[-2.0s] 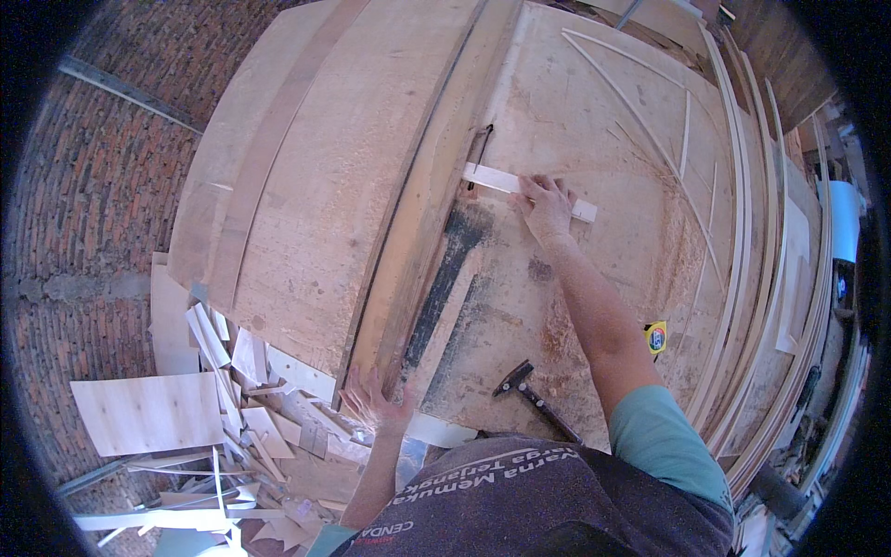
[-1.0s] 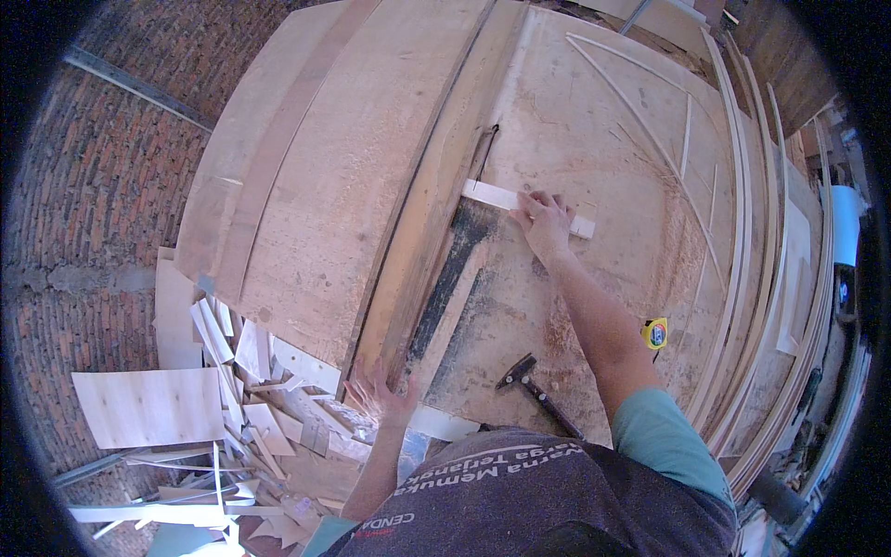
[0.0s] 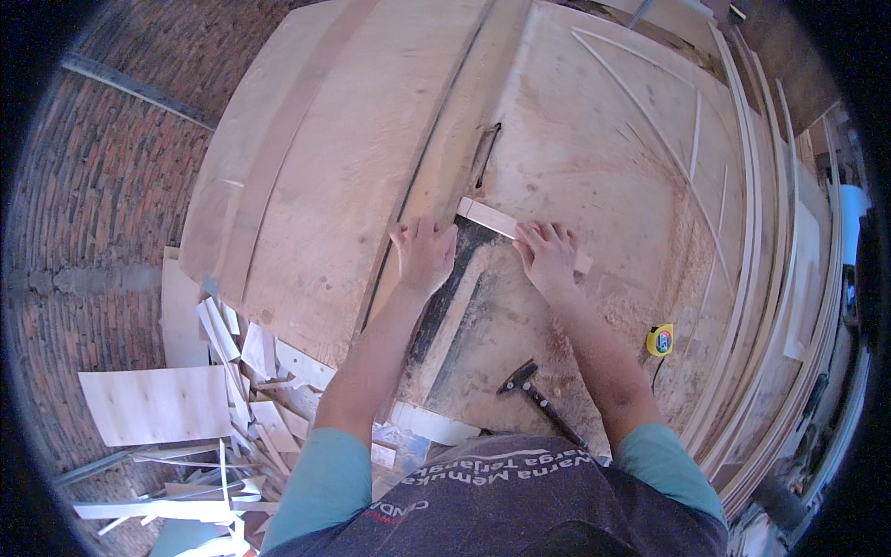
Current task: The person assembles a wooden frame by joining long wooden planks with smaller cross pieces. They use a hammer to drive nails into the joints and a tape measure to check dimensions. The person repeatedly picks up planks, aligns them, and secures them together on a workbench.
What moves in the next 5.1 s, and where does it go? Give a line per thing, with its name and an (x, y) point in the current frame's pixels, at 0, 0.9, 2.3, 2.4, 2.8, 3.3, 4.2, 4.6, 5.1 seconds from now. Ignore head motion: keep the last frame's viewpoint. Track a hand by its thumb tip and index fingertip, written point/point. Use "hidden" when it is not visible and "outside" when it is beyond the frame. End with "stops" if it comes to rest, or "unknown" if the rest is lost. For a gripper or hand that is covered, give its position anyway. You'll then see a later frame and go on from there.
short pale wooden strip: (525, 234) (534, 209) (504, 251) (499, 249) (501, 249) (508, 295) (538, 311) (529, 316) (513, 341)
small wooden offcut block: hidden hidden (475, 180) (473, 179) (473, 182) (461, 226) (422, 240) (355, 273) (355, 273)
left hand: (453, 241)/(454, 233) (464, 199)/(464, 199) (465, 194)/(469, 187) (465, 194)/(468, 189) (467, 194)/(472, 188) (453, 250)/(450, 240) (429, 253)/(415, 250) (373, 279)/(347, 274) (466, 304)/(460, 294)
right hand: (521, 242)/(524, 225) (526, 217)/(527, 202) (503, 230)/(501, 227) (500, 229)/(497, 227) (498, 229)/(496, 226) (508, 276)/(501, 274) (552, 308)/(533, 296) (542, 314)/(523, 302) (515, 336)/(507, 322)

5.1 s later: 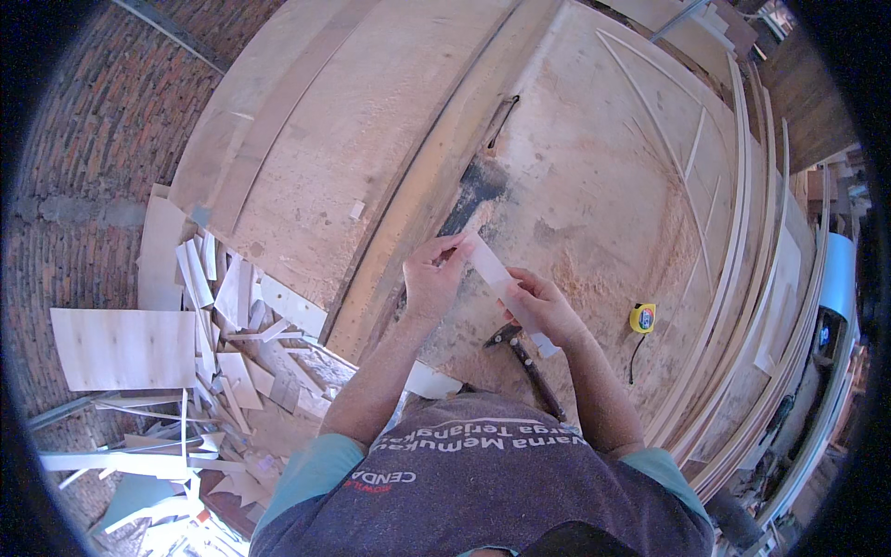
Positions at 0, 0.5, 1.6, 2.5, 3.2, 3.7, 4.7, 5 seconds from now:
short pale wooden strip: (510, 291) (485, 255) (529, 184) (532, 178) (535, 174) (536, 168) (538, 162) (540, 161)
left hand: (470, 248)/(464, 238) (421, 216)/(417, 220) (395, 296)/(377, 276) (407, 303)/(388, 282) stops
right hand: (512, 286)/(503, 275) (530, 296)/(531, 272) (528, 197)/(537, 173) (521, 183)/(524, 171) (522, 176)/(524, 163) (523, 171)/(525, 159) stops

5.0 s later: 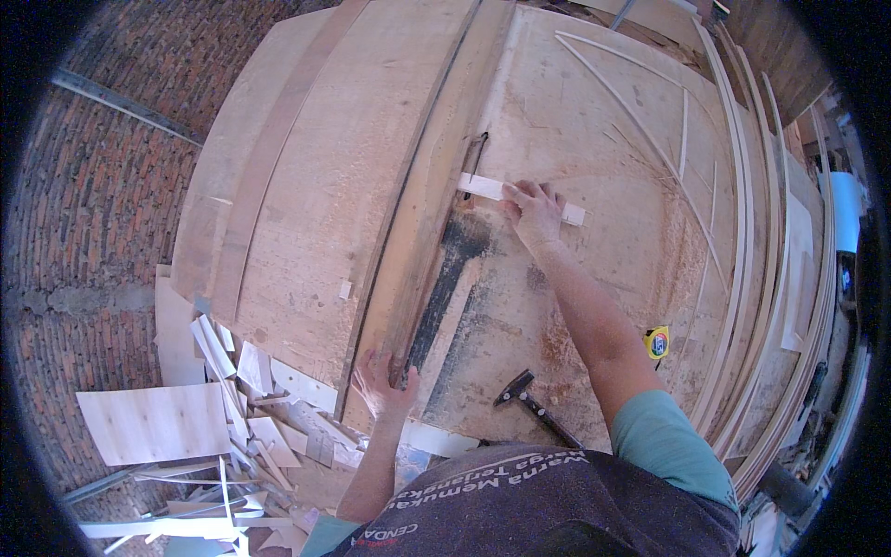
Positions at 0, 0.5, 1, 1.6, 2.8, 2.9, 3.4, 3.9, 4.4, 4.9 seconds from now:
short pale wooden strip: (522, 198) (521, 196) (521, 197) (519, 210) (512, 237) (513, 232) (516, 226) (517, 212) (521, 210) (534, 207)
left hand: (411, 371)/(389, 356) (412, 371)/(389, 355) (411, 370)/(388, 354) (411, 369)/(388, 354) (442, 241)/(442, 232) (445, 237)/(446, 227) (449, 223)/(449, 218) (452, 209)/(454, 208) stops
right hand: (508, 204)/(507, 191) (510, 202)/(507, 190) (508, 203)/(507, 190) (505, 216)/(504, 205) (520, 253)/(520, 234) (520, 247)/(519, 229) (520, 240)/(519, 224) (524, 227)/(523, 211) (525, 224)/(524, 208) (536, 222)/(537, 204)

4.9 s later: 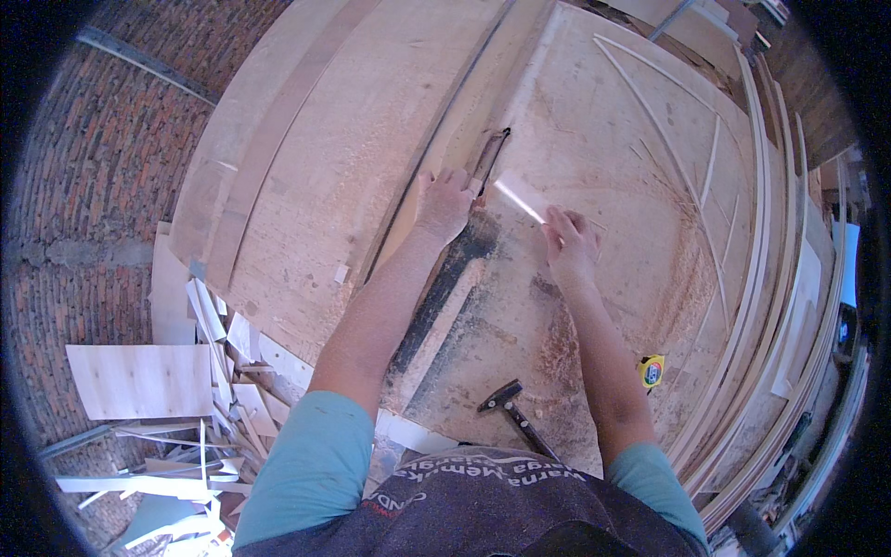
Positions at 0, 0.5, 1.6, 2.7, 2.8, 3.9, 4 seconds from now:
short pale wooden strip: (547, 213) (508, 259) (484, 311) (520, 302) (518, 297) (519, 227) (519, 226)
small wooden offcut block: (476, 185) (474, 184) (455, 230) (343, 277) (337, 279) (340, 268) (340, 268)
left hand: (469, 200)/(467, 195) (464, 198)/(465, 200) (439, 267)/(435, 262) (359, 265)/(349, 263) (349, 268)/(337, 267) (400, 344)/(358, 315) (401, 344)/(359, 313)
right hand: (548, 229)/(551, 211) (519, 252)/(508, 249) (493, 304)/(484, 301) (529, 336)/(535, 305) (528, 334)/(534, 304) (509, 236)/(517, 224) (509, 235)/(517, 224)

